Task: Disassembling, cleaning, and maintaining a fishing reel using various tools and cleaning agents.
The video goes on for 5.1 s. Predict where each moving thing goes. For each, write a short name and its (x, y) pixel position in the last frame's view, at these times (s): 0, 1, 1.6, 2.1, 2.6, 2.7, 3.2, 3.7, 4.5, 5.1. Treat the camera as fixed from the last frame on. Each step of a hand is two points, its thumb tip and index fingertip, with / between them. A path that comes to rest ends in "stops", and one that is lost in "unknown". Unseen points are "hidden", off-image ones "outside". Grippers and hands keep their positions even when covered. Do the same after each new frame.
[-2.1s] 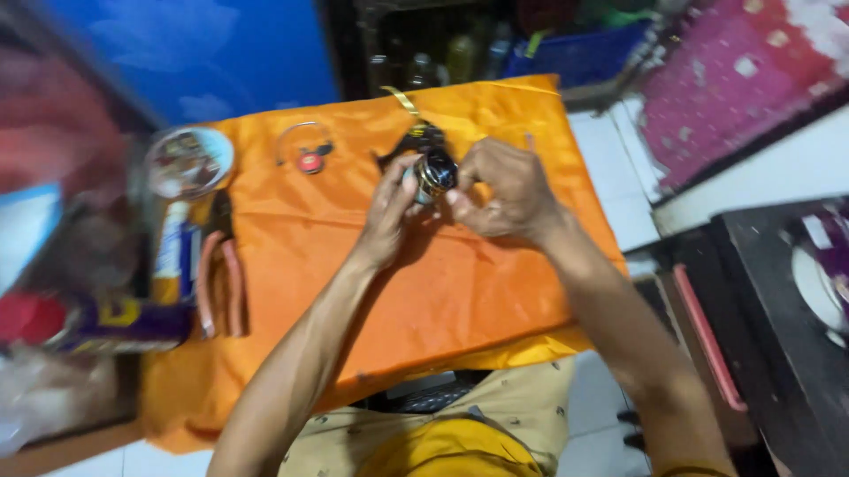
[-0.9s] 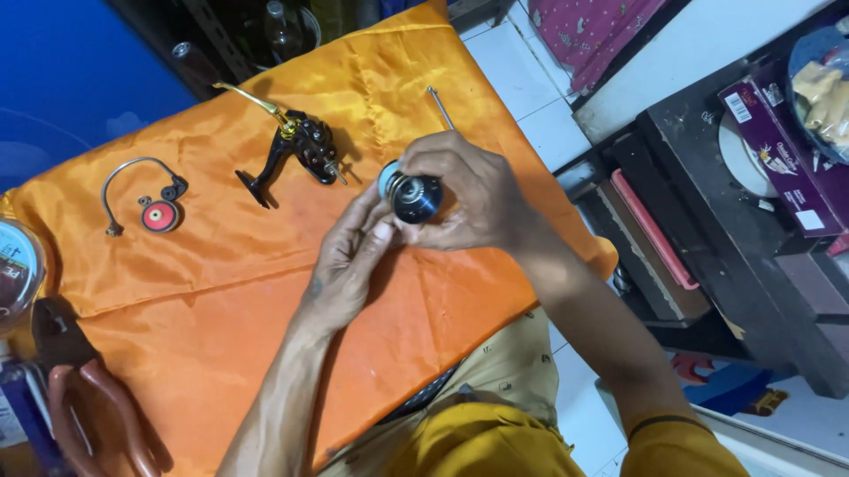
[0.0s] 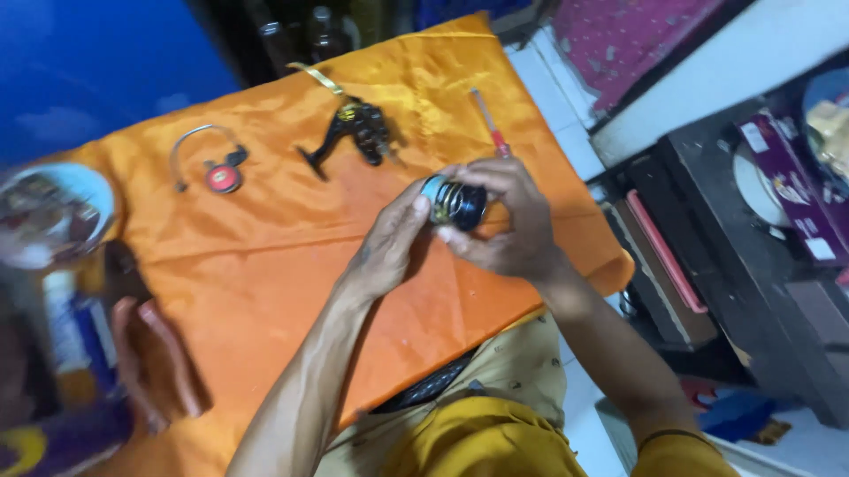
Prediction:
fishing reel spool with blue line: (455, 203) (294, 200) hidden hidden (300, 170) (301, 169) (327, 164) (343, 173) (336, 175) (363, 180)
white tissue: hidden hidden hidden outside outside outside (411, 125) (369, 173) (410, 139) (399, 183)
left hand: (423, 196)/(455, 169) (248, 173)/(305, 176) (182, 178)/(235, 191) (237, 183)/(269, 205) (257, 162)/(306, 177) (258, 160)/(310, 183) (287, 155)/(332, 135) (312, 164)/(350, 143) (303, 158)/(360, 150) (334, 168)/(364, 151)
right hand: (437, 230)/(460, 171) (302, 205)/(278, 177) unknown

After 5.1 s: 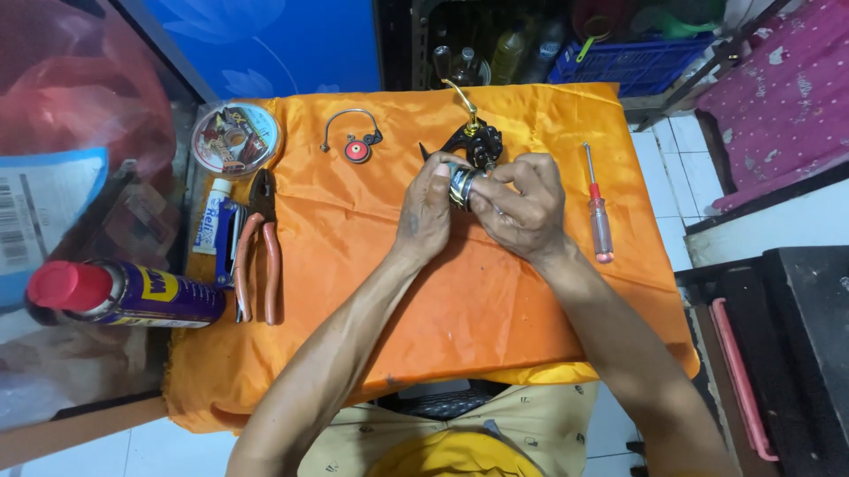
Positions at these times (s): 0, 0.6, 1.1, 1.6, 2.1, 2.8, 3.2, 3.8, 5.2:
fishing reel spool with blue line: (460, 186) (451, 179) (448, 177) (430, 174) (442, 185) (444, 178) (441, 176) (444, 174) (450, 173)
white tissue: (491, 198) (472, 226) (464, 217) (498, 153) (458, 183) (475, 206) (453, 181) (488, 190) (477, 205)
left hand: (442, 166)/(470, 163) (446, 176)/(458, 151) (436, 162)/(454, 150) (416, 147)/(464, 171) (428, 153)/(459, 165) (430, 165)/(449, 156) (421, 157)/(459, 160) (426, 164)/(452, 155) (442, 179)/(444, 146)
right hand: (476, 192)/(467, 182) (467, 189)/(467, 195) (465, 198)/(460, 194) (504, 173)/(504, 147) (467, 210)/(454, 193) (459, 205)/(454, 194) (468, 186)/(444, 175) (494, 185)/(483, 172) (485, 171)/(474, 195)

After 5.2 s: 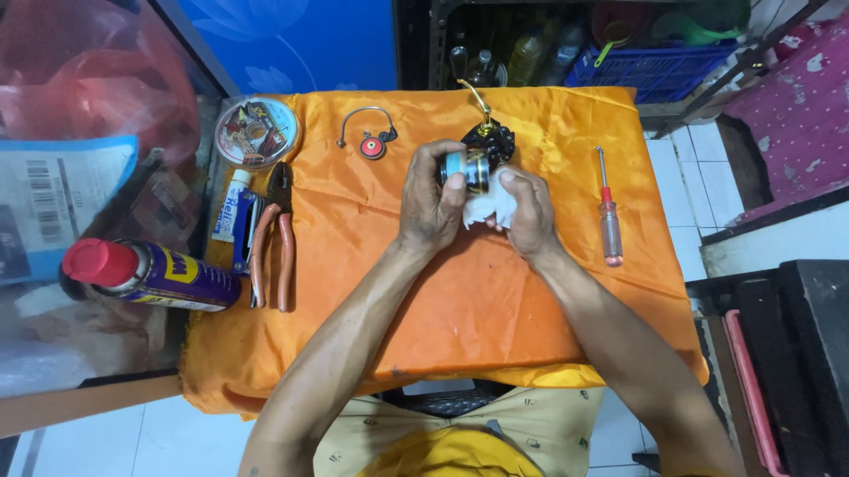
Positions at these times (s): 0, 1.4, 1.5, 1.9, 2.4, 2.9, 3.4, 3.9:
white tissue: (490, 204) (476, 185) (472, 191) (508, 168) (487, 201) (495, 185) (513, 167) (472, 177)
left hand: (456, 176)/(459, 144) (435, 141)/(454, 173) (431, 142)/(458, 172) (432, 144)/(468, 171) (444, 163)/(456, 157) (455, 163)/(464, 157) (479, 174)/(454, 144) (398, 157)/(467, 149)
right hand: (499, 170)/(487, 194) (462, 193)/(473, 172) (463, 198)/(468, 176) (505, 174)/(513, 154) (477, 193)/(475, 198) (495, 170)/(513, 160) (517, 163)/(522, 140) (478, 179)/(473, 143)

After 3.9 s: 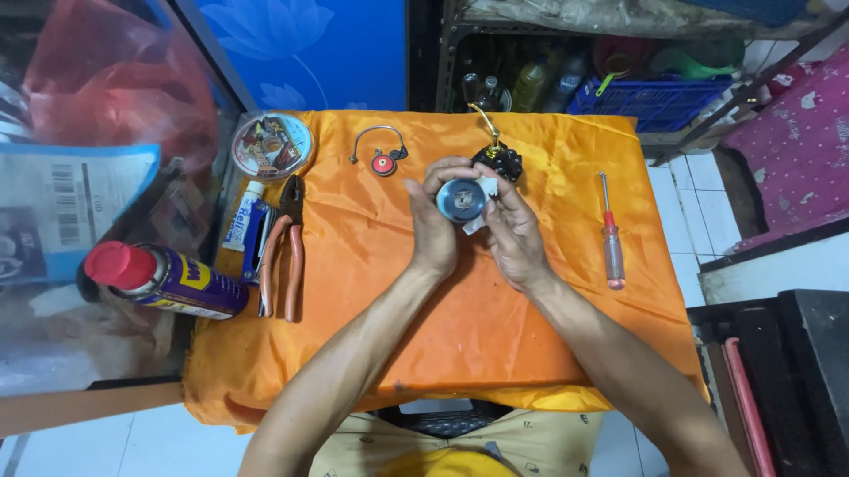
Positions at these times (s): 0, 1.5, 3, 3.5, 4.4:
fishing reel spool with blue line: (462, 199) (448, 210) (423, 196) (419, 198) (455, 227)
white tissue: (483, 199) (456, 178) (427, 164) (432, 169) (469, 194)
left hand: (414, 178)/(479, 173) (371, 187)/(458, 193) (343, 182)/(425, 181) (342, 179)/(425, 180) (372, 199)/(462, 211)
right hand: (488, 201)/(484, 167) (464, 224)/(467, 208) (479, 214)/(485, 204) (469, 227)/(459, 217) (451, 150)/(449, 152)

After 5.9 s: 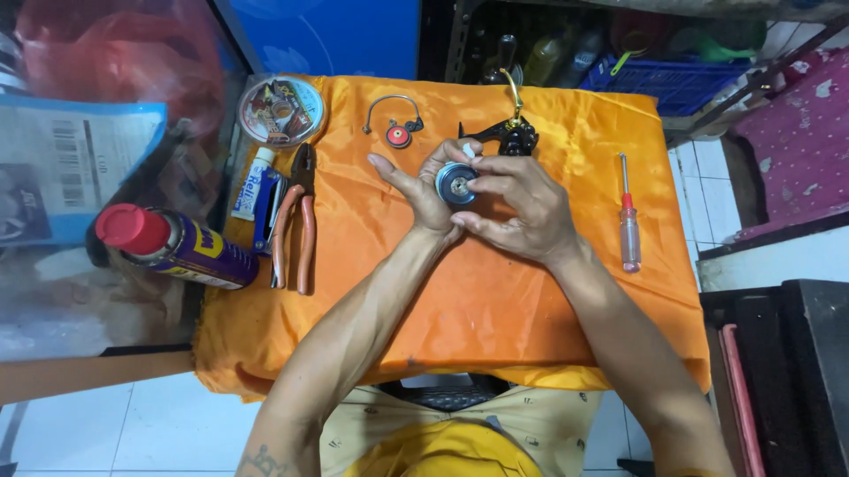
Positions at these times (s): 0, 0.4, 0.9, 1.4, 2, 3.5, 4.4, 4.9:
fishing reel spool with blue line: (456, 184) (454, 176) (474, 175) (444, 162) (467, 175) (477, 187) (446, 165) (448, 166)
white tissue: (468, 151) (447, 138) (439, 160) hidden hidden hidden hidden hidden
left hand: (373, 159)/(466, 164) (367, 173)/(454, 156) (405, 168)/(465, 141) (377, 129)/(459, 137) (401, 141)/(485, 173) (462, 146)/(488, 161) (386, 125)/(466, 150) (389, 125)/(466, 151)
right hand: (458, 213)/(469, 181) (459, 197)/(483, 143) (499, 159)/(473, 155) (515, 154)/(465, 161) (452, 202)/(479, 147) (513, 151)/(462, 163) (455, 203)/(460, 178) (455, 199)/(461, 181)

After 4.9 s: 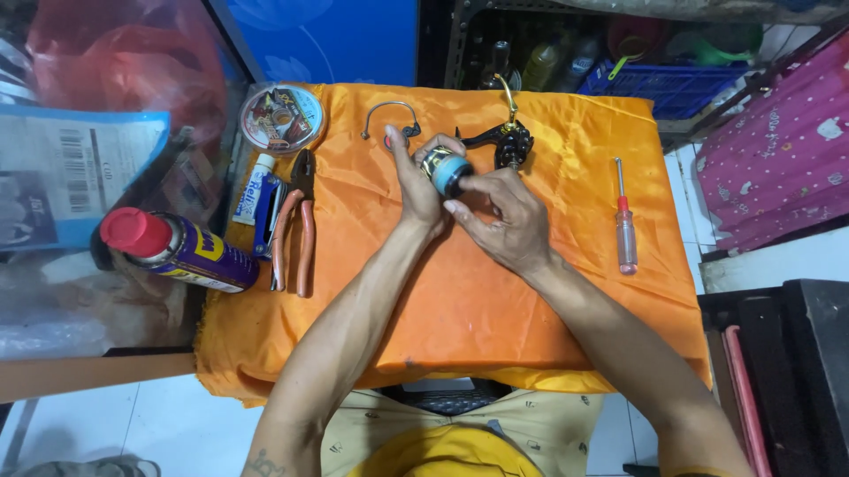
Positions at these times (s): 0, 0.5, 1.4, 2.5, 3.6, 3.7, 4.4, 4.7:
fishing reel spool with blue line: (446, 170) (448, 174) (445, 168) (437, 164) (432, 160) (432, 161) (451, 179) (437, 164)
white tissue: hidden hidden hidden hidden hidden hidden (482, 157) (468, 175)
round metal washer: hidden hidden (457, 187) hidden (487, 229) (483, 234) stops
left hand: (386, 130)/(463, 154) (396, 124)/(467, 152) (392, 124)/(462, 152) (383, 124)/(454, 148) (383, 117)/(443, 142) (383, 118)/(444, 142) (392, 120)/(471, 156) (377, 130)/(450, 144)
right hand: (453, 201)/(458, 184) (448, 205)/(458, 180) (459, 196)/(465, 177) (459, 239)/(467, 228) (488, 238)/(484, 227) (485, 240)/(482, 227) (483, 173)/(484, 159) (478, 185)/(475, 179)

